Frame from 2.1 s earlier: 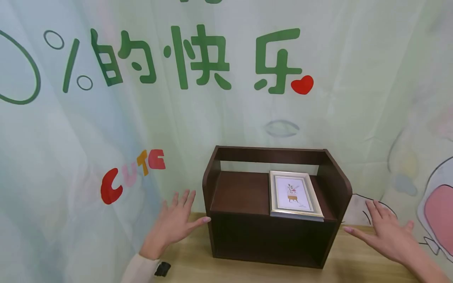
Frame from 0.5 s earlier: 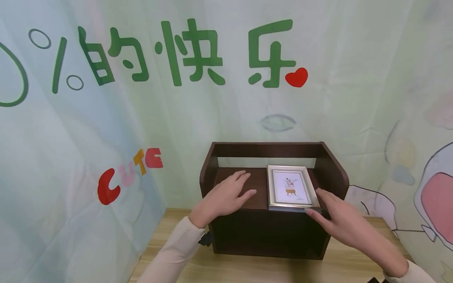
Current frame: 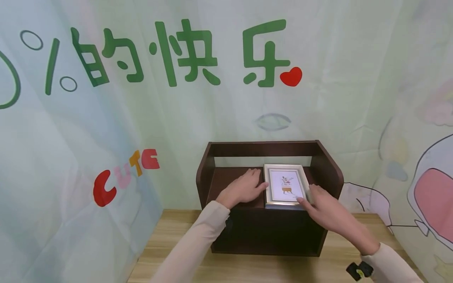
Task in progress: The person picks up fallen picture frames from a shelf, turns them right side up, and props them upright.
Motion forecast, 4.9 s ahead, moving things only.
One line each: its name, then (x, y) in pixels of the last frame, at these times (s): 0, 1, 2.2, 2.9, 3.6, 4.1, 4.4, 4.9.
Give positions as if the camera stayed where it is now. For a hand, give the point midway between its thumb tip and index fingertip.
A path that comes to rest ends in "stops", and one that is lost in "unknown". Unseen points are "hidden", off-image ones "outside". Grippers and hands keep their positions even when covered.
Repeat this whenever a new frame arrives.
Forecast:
silver picture frame with plant print: (287, 186) (286, 185) (283, 181) (283, 172) stops
left hand: (254, 176) (259, 179) (255, 166) (253, 153) (250, 154) (251, 169) (250, 169) (251, 162)
right hand: (291, 193) (296, 191) (294, 184) (296, 175) (293, 176) (293, 179) (293, 180) (287, 187)

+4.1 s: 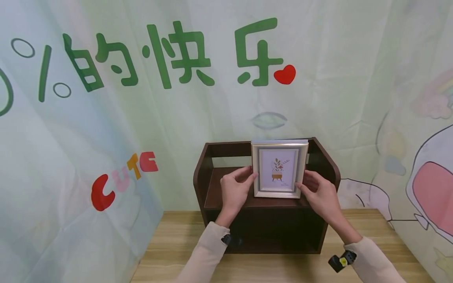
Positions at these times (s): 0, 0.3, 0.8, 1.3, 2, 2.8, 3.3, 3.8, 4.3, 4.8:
silver picture frame with plant print: (278, 169) (279, 169) (277, 169) (272, 170) (271, 171) (272, 171) (271, 172) (272, 172) (280, 172) (288, 174)
left hand: (247, 169) (247, 169) (247, 161) (253, 157) (255, 154) (270, 153) (269, 157) unknown
right hand: (290, 177) (289, 179) (284, 185) (272, 191) (262, 196) (263, 196) (271, 187) (264, 180) (278, 180) (288, 183)

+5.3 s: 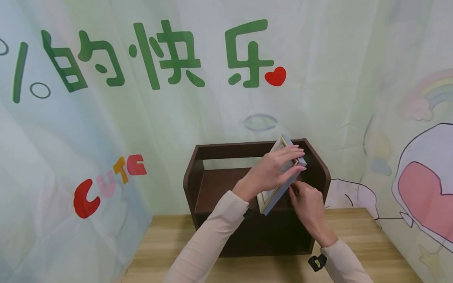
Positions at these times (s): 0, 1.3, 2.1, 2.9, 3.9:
silver picture frame with plant print: (281, 175) (278, 174) (278, 173) (273, 171) (270, 168)
left hand: (293, 162) (258, 154) (254, 158) (242, 165) (240, 172)
right hand: (281, 185) (272, 188) (278, 185) (287, 171) (284, 161)

